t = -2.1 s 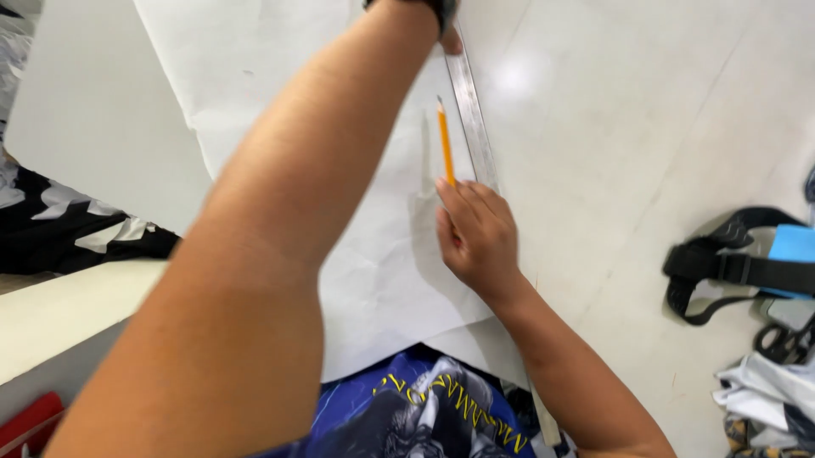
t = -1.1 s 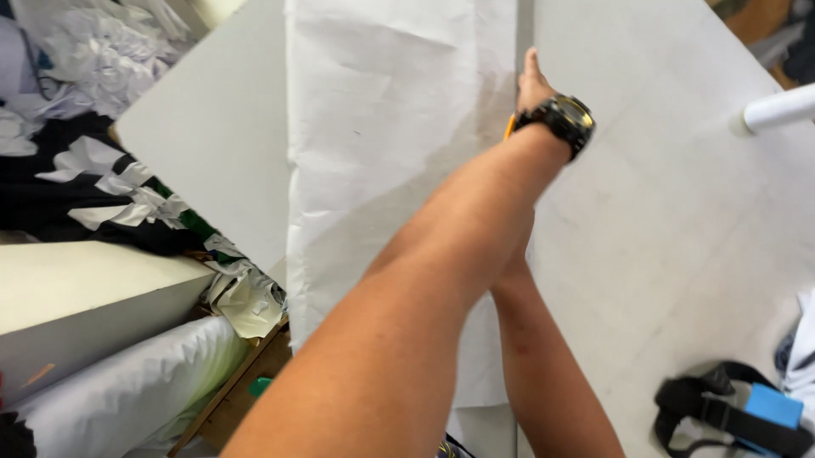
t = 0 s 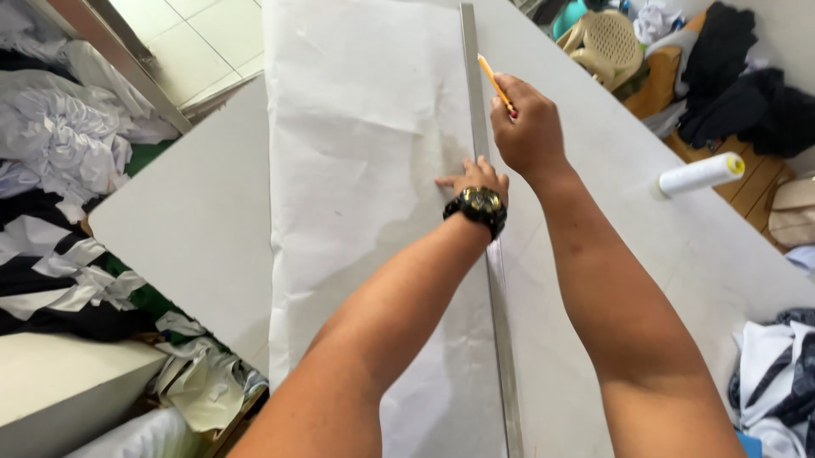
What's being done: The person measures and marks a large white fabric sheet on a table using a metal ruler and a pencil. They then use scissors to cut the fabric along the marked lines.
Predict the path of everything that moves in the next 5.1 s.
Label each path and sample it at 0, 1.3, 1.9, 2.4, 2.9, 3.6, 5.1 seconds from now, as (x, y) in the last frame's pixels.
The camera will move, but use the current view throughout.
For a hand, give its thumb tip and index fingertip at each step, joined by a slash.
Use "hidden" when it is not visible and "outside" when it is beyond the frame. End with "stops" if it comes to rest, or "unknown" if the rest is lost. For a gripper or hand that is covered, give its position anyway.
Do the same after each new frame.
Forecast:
long metal ruler: (493, 242) (498, 244) (489, 235) (498, 260) (556, 302) (587, 305) (583, 305)
yellow pencil: (498, 88) hidden hidden hidden outside outside outside
left hand: (492, 191)/(498, 175) (489, 198)/(496, 175) (497, 241)/(497, 182) (480, 269)/(456, 232) (462, 294)/(427, 239) (463, 290)/(425, 236) (463, 295)/(429, 243)
right hand: (498, 99)/(494, 76) (481, 101)/(492, 120) unknown

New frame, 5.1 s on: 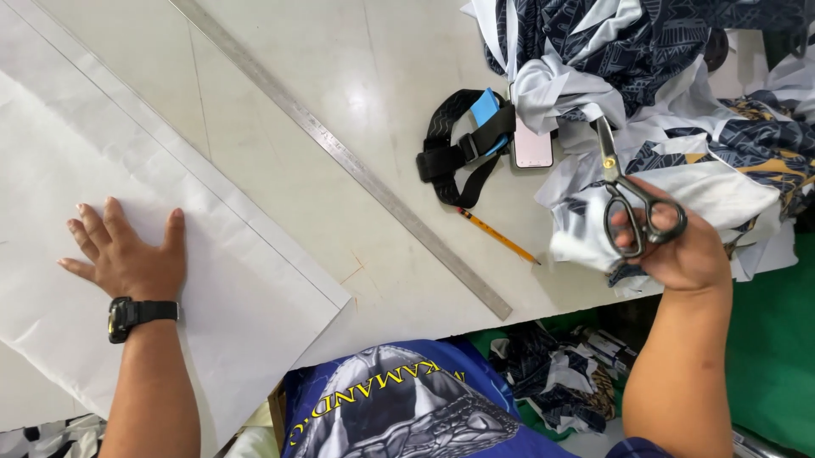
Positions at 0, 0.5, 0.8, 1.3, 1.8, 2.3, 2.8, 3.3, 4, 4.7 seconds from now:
large white sheet: (96, 223) (96, 223) (96, 223) (58, 230) outside (8, 229) (44, 263) (53, 280) (57, 289) (29, 297)
black tailor scissors: (620, 187) (630, 181) (509, 214) (341, 316) (322, 344) (351, 363) (320, 355) (291, 349) (280, 318) (290, 332)
left hand: (177, 214)/(111, 202) (176, 214)/(109, 202) (161, 227)/(95, 207) (141, 223)/(80, 199) (182, 225)/(138, 182) (187, 217)/(132, 173) (193, 228)/(131, 184) (192, 242)/(150, 205) (240, 303)/(219, 290) (217, 391)/(242, 338)
right hand: (655, 215)/(626, 183) (631, 254)/(609, 191) (532, 281)/(497, 227) (343, 368)/(350, 342) (313, 393)/(323, 373) (353, 412)/(358, 391) (321, 406)/(326, 385) (293, 388)/(297, 373) (285, 346)/(284, 340) (293, 373)/(296, 355)

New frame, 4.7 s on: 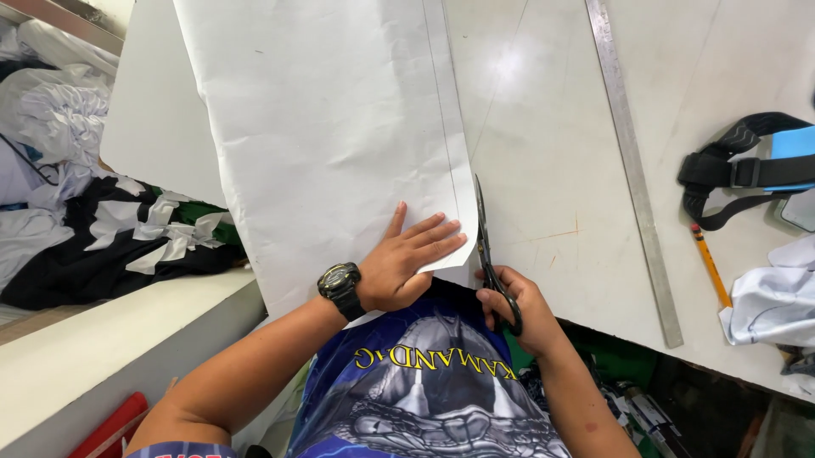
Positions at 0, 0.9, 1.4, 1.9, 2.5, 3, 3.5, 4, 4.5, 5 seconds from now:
large white sheet: (331, 108) (329, 123) (330, 124) (330, 123) (330, 122) (329, 122) (329, 131) stops
black tailor scissors: (485, 254) (480, 243) (481, 243) (483, 245) (481, 245) (479, 234) (476, 235) (474, 220) (474, 214) (473, 206)
left hand: (424, 273)/(464, 239) (421, 289)/(464, 252) (420, 288)/(462, 250) (421, 288)/(464, 251) (423, 288)/(464, 250) (418, 288)/(462, 252) (427, 132)/(420, 89) (428, 132)/(423, 91) (428, 133)/(424, 96) (428, 139)/(424, 101)
right hand: (478, 292)/(475, 277) (464, 276)/(469, 264) (466, 276)/(471, 264) (467, 280)/(472, 266) (466, 280)/(473, 267) (462, 266)/(468, 255) (472, 281)/(464, 258) (474, 272)/(461, 247) (472, 262)/(461, 237) (471, 254)/(460, 234)

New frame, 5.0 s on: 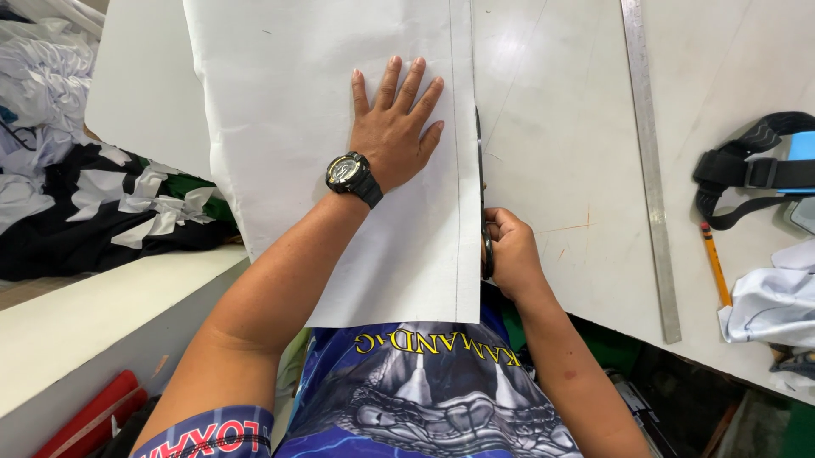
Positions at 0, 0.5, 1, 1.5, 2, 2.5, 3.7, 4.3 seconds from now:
black tailor scissors: (483, 195) (485, 184) (482, 167) (483, 169) (483, 169) (482, 153) (479, 120) (474, 100)
left hand: (441, 122)/(439, 81) (440, 120)/(441, 86) (437, 88)/(441, 56) (437, 87)/(440, 56) (437, 87)/(440, 56) (432, 84)/(439, 56) (424, 63)/(435, 44) (425, 63)/(432, 41)
right hand: (479, 244)/(467, 223) (480, 232)/(470, 212) (476, 212)/(467, 201) (476, 215)/(470, 204) (473, 212)/(468, 202) (474, 198)/(467, 190) (473, 164)/(467, 159) (463, 139)/(460, 138)

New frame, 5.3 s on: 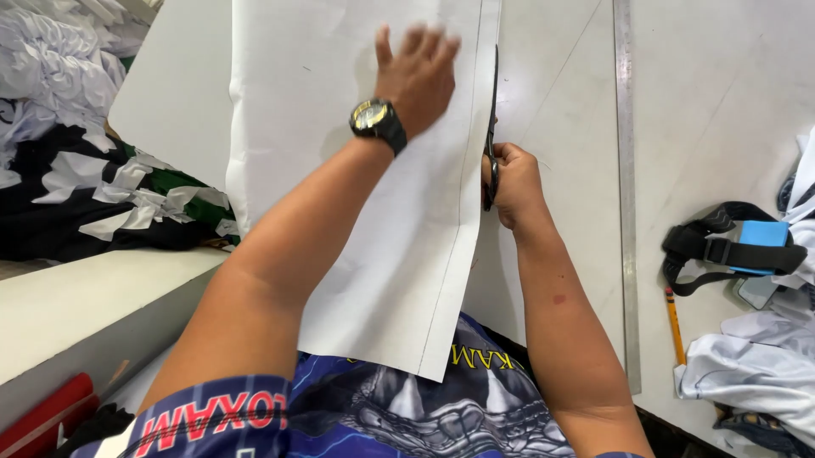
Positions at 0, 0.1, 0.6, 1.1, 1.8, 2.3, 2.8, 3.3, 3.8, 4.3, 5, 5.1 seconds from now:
black tailor scissors: (492, 127) (494, 124) (493, 102) (493, 85) (498, 61) (498, 51) (498, 48) (498, 31) (499, 14) outside outside outside
left hand: (443, 66)/(456, 43) (441, 51)/(451, 11) (444, 56)/(446, 20) stops
right hand: (485, 169)/(476, 164) (484, 167)/(477, 160) (484, 145)/(476, 140) (482, 122)/(479, 124) (486, 96)/(496, 107) (475, 74)/(511, 101) (471, 69)/(485, 88) (472, 52)/(496, 74) (473, 34)/(504, 58) (476, 16)/(503, 40) outside/(516, 18) outside/(523, 8)

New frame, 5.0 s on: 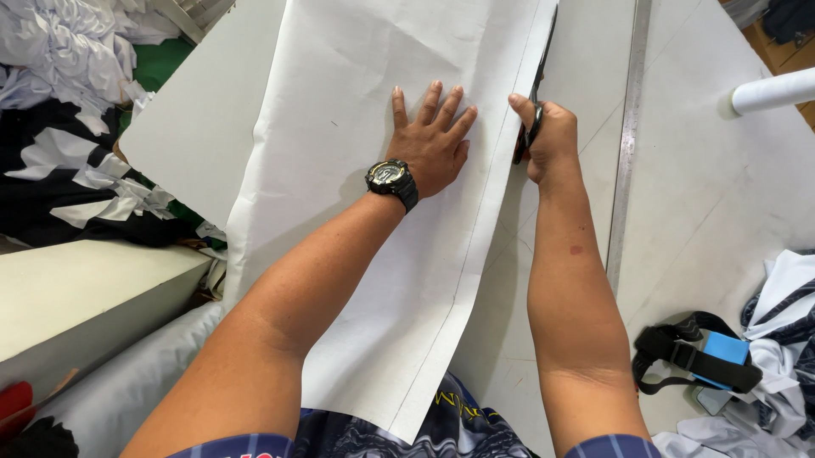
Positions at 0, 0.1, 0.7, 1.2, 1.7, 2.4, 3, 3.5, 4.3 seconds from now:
black tailor scissors: (535, 87) (538, 77) (543, 60) (545, 46) (549, 37) (552, 21) (557, 10) (558, 6) (571, 78)
right hand: (511, 95)/(540, 124) (513, 85)/(548, 118) (518, 66)/(556, 98) (522, 51)/(558, 83) (526, 40)/(556, 71) (530, 25)/(542, 51) (533, 12)/(560, 44) (534, 9)/(564, 39) (545, 95)/(550, 113)

